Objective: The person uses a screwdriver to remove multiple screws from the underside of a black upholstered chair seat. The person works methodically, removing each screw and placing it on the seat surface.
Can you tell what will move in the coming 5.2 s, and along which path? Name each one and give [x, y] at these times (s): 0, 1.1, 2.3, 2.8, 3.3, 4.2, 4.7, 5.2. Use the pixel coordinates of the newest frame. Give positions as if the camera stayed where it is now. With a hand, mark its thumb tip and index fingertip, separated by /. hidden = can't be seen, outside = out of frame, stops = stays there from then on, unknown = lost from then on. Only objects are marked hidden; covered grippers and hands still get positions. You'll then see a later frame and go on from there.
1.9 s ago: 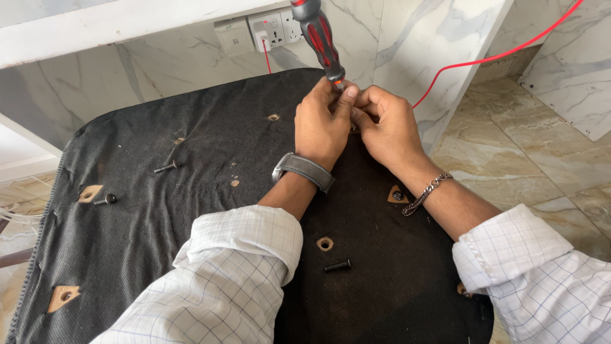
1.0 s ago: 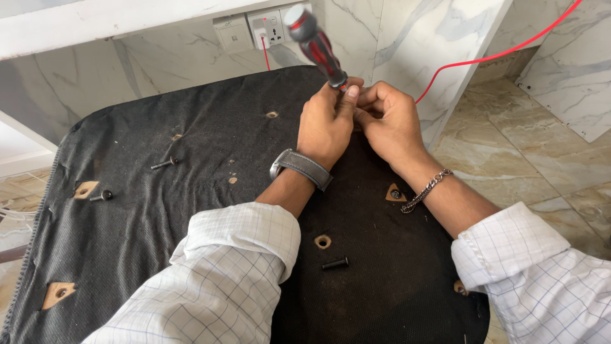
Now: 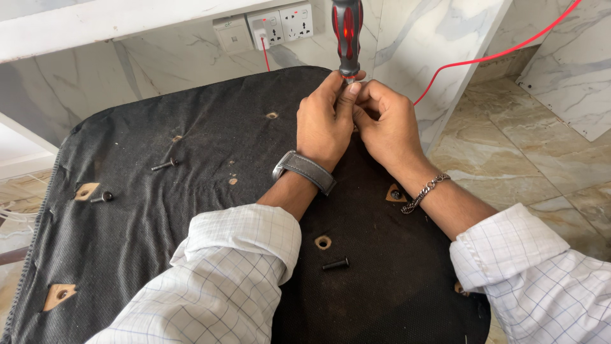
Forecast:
red and black screwdriver: [348, 57] [340, 60] [345, 56] [346, 59] [341, 58] [347, 54] [340, 54] [334, 56]
left hand: [359, 84]/[360, 76] [359, 88]/[344, 99] [359, 88]/[354, 88] [360, 88]/[358, 86] [357, 88]/[356, 86] [357, 87]/[356, 84] [356, 88]/[353, 86] [353, 87]/[351, 85]

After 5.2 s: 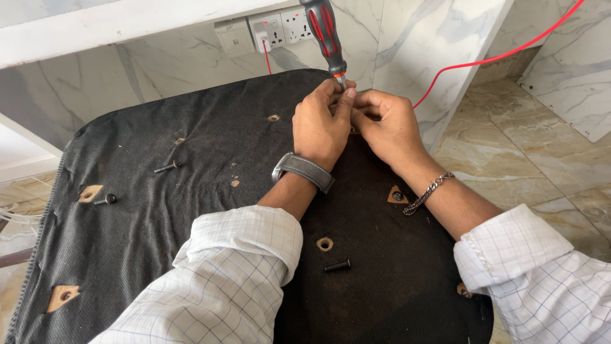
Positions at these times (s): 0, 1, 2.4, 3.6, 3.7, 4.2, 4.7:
red and black screwdriver: [334, 58] [346, 61] [336, 58] [342, 55] [344, 57] [352, 63] [350, 57]
left hand: [353, 89]/[350, 87] [361, 87]/[352, 86] [356, 92]/[353, 88] [354, 88]/[356, 86] [357, 89]/[354, 90] [366, 92]/[354, 97] [356, 91]/[354, 91]
right hand: [349, 109]/[347, 109] [351, 110]/[345, 107] [356, 107]/[351, 111] [351, 106]/[353, 108] [352, 108]/[353, 111] [352, 106]/[359, 110] [353, 108]/[359, 108]

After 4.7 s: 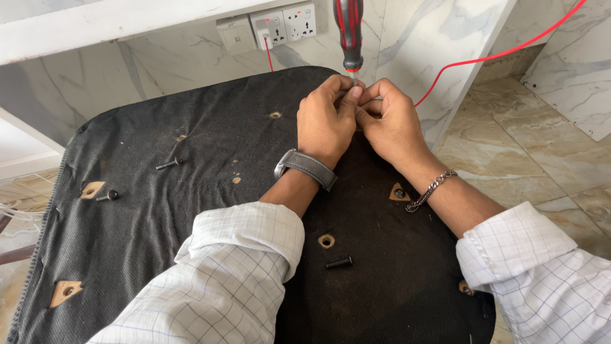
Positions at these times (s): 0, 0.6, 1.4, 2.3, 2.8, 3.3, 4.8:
red and black screwdriver: [352, 54] [363, 57] [334, 56] [357, 62] [343, 59] [339, 56] [367, 59]
left hand: [358, 89]/[356, 89] [371, 86]/[359, 86] [361, 85]/[350, 94] [375, 92]/[355, 98] [358, 88]/[365, 69] [362, 87]/[356, 91] [357, 85]/[350, 88]

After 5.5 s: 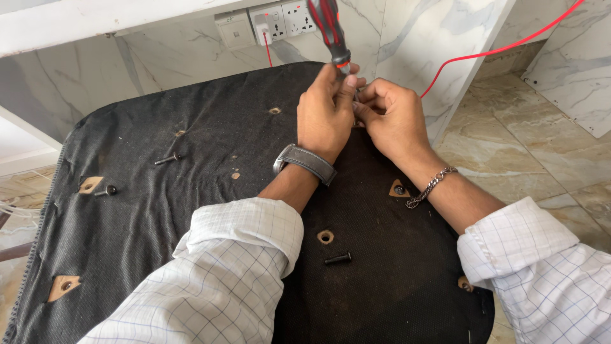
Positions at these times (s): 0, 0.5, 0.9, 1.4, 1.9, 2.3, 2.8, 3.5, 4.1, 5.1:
red and black screwdriver: [338, 51] [351, 49] [354, 53] [349, 49] [336, 50] [343, 48] [367, 53] [346, 60] [351, 48] [342, 47]
left hand: [355, 75]/[354, 69] [362, 81]/[359, 81] [362, 90]/[359, 85] [361, 80]/[362, 67] [357, 79]/[358, 73] [360, 78]/[354, 86] [365, 79]/[366, 80] [368, 88]/[366, 83] [358, 81]/[363, 79] [355, 77]/[358, 77]

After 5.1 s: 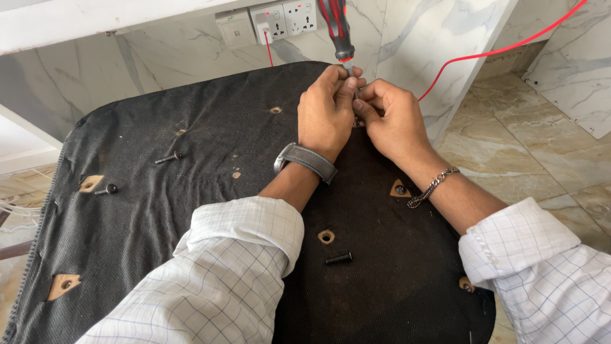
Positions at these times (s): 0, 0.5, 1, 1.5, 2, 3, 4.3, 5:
red and black screwdriver: [343, 47] [336, 51] [354, 50] [348, 50] [351, 48] [356, 54] [309, 68] [334, 77]
left hand: [355, 77]/[358, 77] [360, 79]/[345, 84] [363, 79]/[356, 72] [362, 76]/[358, 70] [367, 84]/[361, 87] [373, 86]/[359, 93] [366, 120]/[351, 115] [283, 143]/[288, 133]
right hand: [356, 103]/[356, 107] [355, 107]/[361, 107] [354, 102]/[353, 105] [355, 98]/[358, 104] [356, 99]/[360, 105] [358, 104]/[361, 108] [356, 100]/[356, 104] [375, 126]/[368, 137]

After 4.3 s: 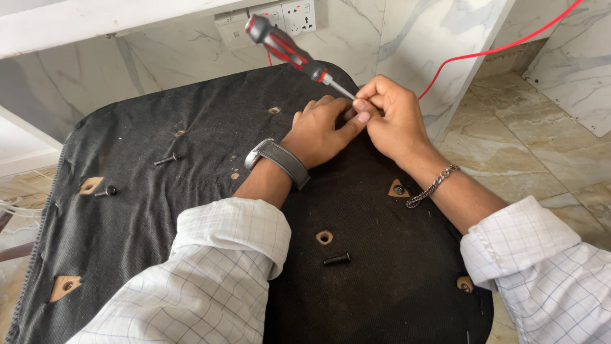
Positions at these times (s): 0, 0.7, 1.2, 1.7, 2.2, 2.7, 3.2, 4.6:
red and black screwdriver: [310, 68] [335, 77] [454, 85] [449, 122] [448, 126] [436, 137] [410, 146] [462, 137]
left hand: [367, 120]/[352, 114] [284, 143]/[290, 133] [401, 205]/[393, 181] [411, 192]/[396, 183] [404, 195]/[393, 184] [404, 191]/[387, 181] [399, 190]/[389, 178] [405, 188]/[394, 184]
right hand: [357, 99]/[357, 103] [376, 126]/[369, 136] [406, 153]/[404, 157] [409, 176]/[412, 178] [400, 171]/[409, 175] [396, 171]/[415, 164] [395, 177]/[406, 180] [406, 168]/[423, 160]

